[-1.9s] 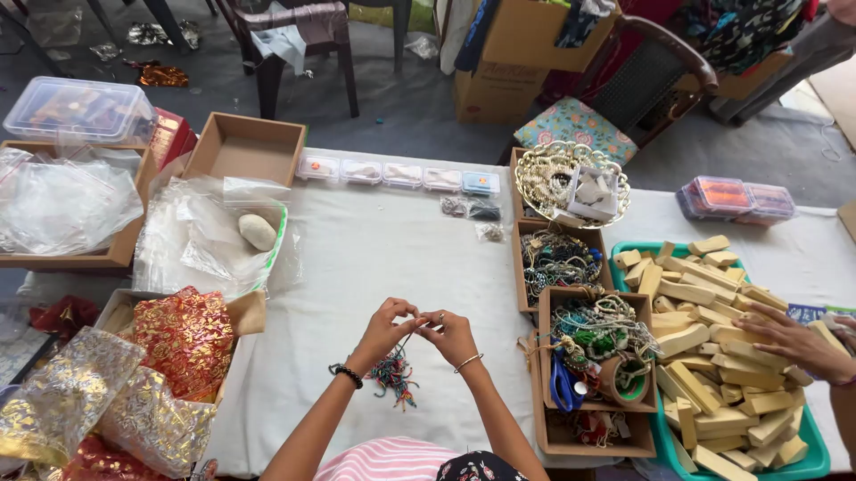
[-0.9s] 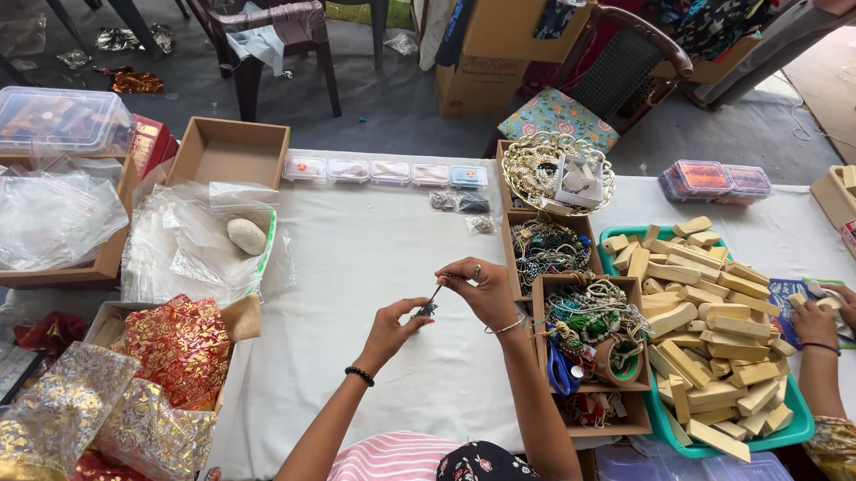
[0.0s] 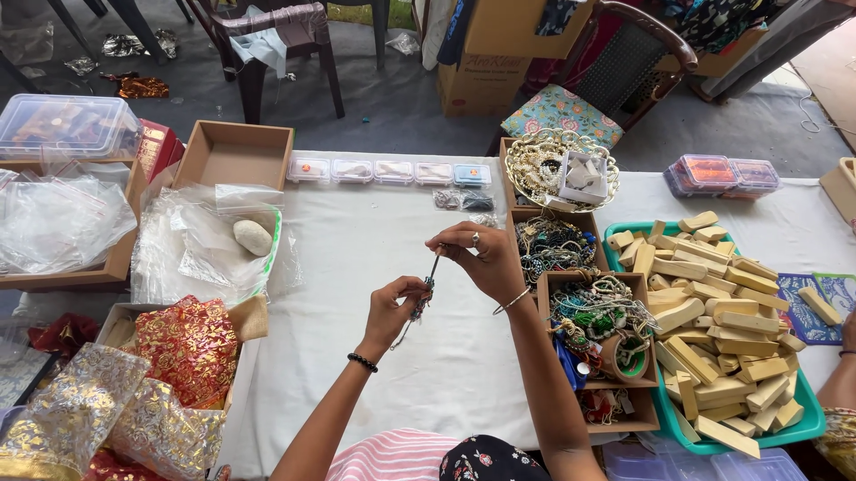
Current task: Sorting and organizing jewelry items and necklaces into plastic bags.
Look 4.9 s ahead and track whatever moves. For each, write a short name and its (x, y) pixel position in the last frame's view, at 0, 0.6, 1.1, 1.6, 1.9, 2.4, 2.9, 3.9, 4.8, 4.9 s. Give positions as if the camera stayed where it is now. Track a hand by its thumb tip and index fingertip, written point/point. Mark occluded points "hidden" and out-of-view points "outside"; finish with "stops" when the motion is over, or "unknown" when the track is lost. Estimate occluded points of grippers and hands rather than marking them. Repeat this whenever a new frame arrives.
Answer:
multicolored beaded fringe necklace: (423, 294) (423, 285) (417, 305) (412, 311) (402, 315) (407, 330) (409, 337) (431, 306) stops
left hand: (422, 296)/(427, 287) (420, 297)/(422, 285) (403, 334)/(401, 319) (374, 332)/(377, 315) (354, 327)/(351, 313) (398, 340)/(400, 332) (409, 333)/(410, 331) (431, 310)/(430, 296) (434, 317)/(431, 308) (431, 315)/(426, 303)
right hand: (440, 248)/(430, 242) (453, 241)/(447, 233) (485, 237)/(481, 227) (520, 257)/(514, 252) (516, 281)/(512, 276) (451, 336)/(451, 329) (416, 336)/(415, 331) (444, 294)/(440, 291) (447, 289)/(445, 282) (448, 289)/(446, 285)

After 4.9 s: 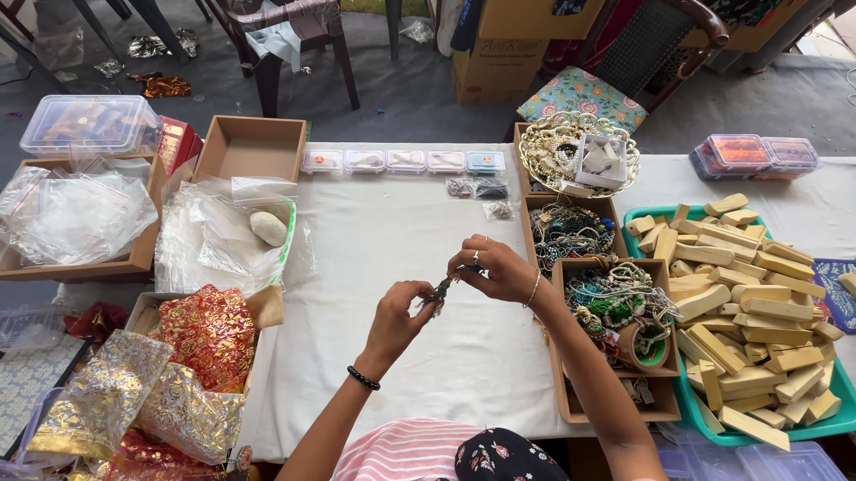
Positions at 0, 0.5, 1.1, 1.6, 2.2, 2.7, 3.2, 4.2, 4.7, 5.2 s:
multicolored beaded fringe necklace: (440, 293) (436, 297) (436, 286) (432, 283) (414, 285) (420, 288) (417, 290) (410, 308) (402, 316) (386, 308)
left hand: (438, 304)/(432, 292) (431, 308)/(427, 302) (420, 307)/(416, 298) (402, 304)/(396, 295) (370, 297)/(370, 289) (412, 308)/(379, 297) (392, 298)/(370, 307) (389, 323)/(380, 316) (369, 322)/(375, 318) (382, 322)/(366, 309)
right hand: (454, 278)/(451, 274) (452, 276)/(450, 271) (459, 265)/(458, 258) (460, 263)/(459, 257) (462, 264)/(458, 258) (459, 267)/(456, 264) (458, 275)/(455, 272) (452, 285)/(449, 283) (436, 299)/(432, 294) (428, 290)/(424, 285)

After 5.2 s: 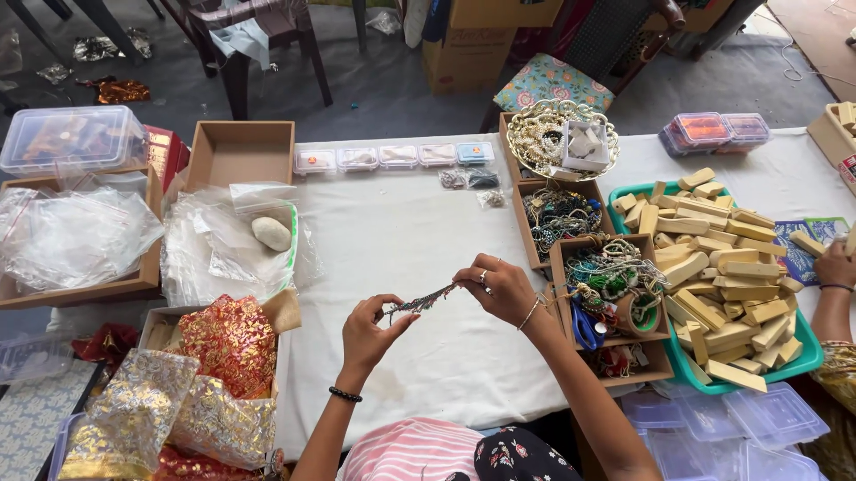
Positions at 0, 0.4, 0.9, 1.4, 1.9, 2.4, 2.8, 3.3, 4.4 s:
left hand: (415, 317)/(397, 306) (404, 309)/(396, 303) (403, 310)/(402, 310) (365, 296)/(384, 311) (405, 314)/(393, 309) (402, 315)/(398, 308) (386, 304)/(391, 310) (395, 313)/(393, 302) (398, 310)/(395, 312)
right hand: (460, 283)/(456, 278) (464, 284)/(460, 279) (467, 288)/(462, 283) (466, 296)/(460, 290) (462, 296)/(458, 291) (464, 295)/(462, 291) (461, 298)/(456, 292) (458, 301)/(454, 296) (457, 303)/(453, 299)

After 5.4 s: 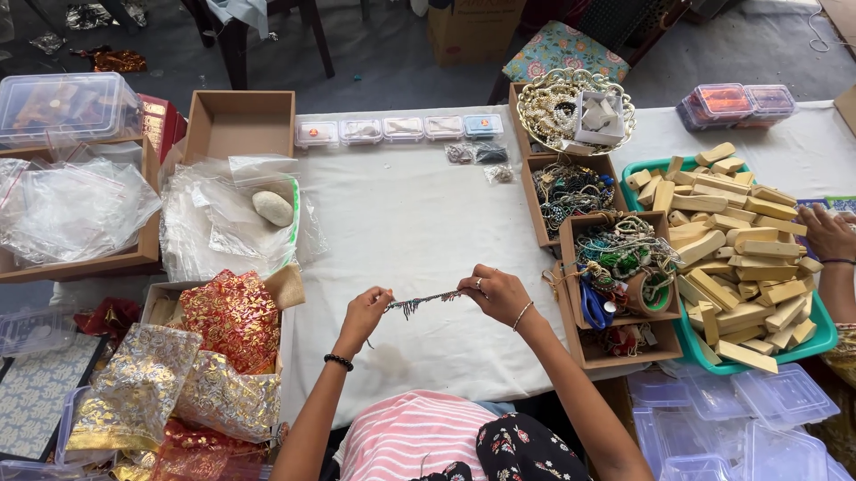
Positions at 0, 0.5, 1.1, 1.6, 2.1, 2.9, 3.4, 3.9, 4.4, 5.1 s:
multicolored beaded fringe necklace: (420, 302) (423, 298) (418, 299) (427, 296) (430, 296) (432, 285) (437, 272) (445, 269) (437, 285) (432, 289)
left hand: (391, 291)/(392, 303) (404, 299)/(398, 304) (368, 277)/(389, 275) (411, 299)/(404, 291) (410, 297)/(406, 291) (408, 297)/(406, 284) (419, 271)/(409, 258) (428, 261)/(423, 256) (413, 276)/(401, 289) (385, 282)/(397, 282)
right hand: (463, 292)/(460, 288) (468, 288)/(464, 285) (464, 291)/(461, 289) (466, 290)/(462, 287) (467, 290)/(464, 286) (471, 277)/(467, 272) (475, 274)/(468, 267) (482, 270)/(479, 263) (484, 278)/(480, 273) (485, 289)/(480, 280)

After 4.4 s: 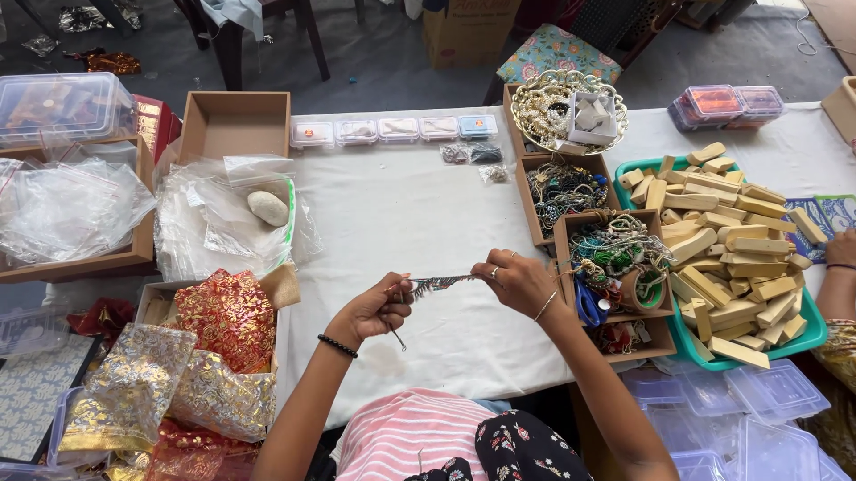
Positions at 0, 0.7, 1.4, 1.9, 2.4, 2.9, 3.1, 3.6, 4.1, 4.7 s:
multicolored beaded fringe necklace: (432, 285) (427, 289) (414, 286) (418, 267) (426, 224) (421, 153) (419, 160) (421, 214) (426, 269) (432, 292)
left hand: (408, 276)/(396, 289) (380, 282)/(392, 282) (360, 284)/(360, 279) (369, 267)/(366, 265) (377, 218)/(373, 217) (372, 147)/(368, 148) (372, 159)/(367, 161) (372, 236)/(368, 237) (370, 296)/(369, 298) (383, 329)/(379, 322)
right hand: (479, 277)/(475, 271) (480, 288)/(475, 279) (496, 274)/(494, 269) (495, 255)/(496, 253) (492, 215)/(494, 214) (484, 148)/(486, 146) (478, 162)/(480, 161) (481, 229)/(482, 226) (493, 281)/(496, 279) (509, 309)/(510, 304)

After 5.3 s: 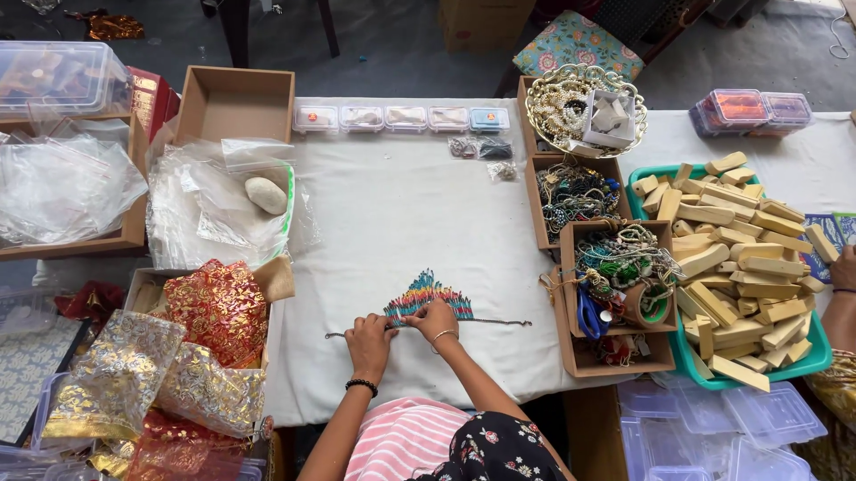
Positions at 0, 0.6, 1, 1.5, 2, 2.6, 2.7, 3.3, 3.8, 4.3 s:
multicolored beaded fringe necklace: (428, 297) (428, 299) (428, 299) (427, 301) (428, 303) stops
left hand: (395, 331)/(387, 325) (391, 331)/(385, 330) (390, 331)/(385, 330) (390, 331)/(385, 330) (386, 334)/(380, 331) (403, 315)/(395, 318) (400, 313)/(392, 316) (353, 334)/(350, 336) (413, 357)/(417, 329) (420, 348)/(419, 322)
right hand: (402, 321)/(416, 322) (405, 321)/(417, 322) (403, 325)/(415, 325) (412, 326)/(413, 323) (500, 325)/(502, 311) (499, 323)/(501, 319) (499, 323)/(502, 318) (511, 321)/(512, 323) (442, 349)/(449, 320) (471, 345)/(480, 317)

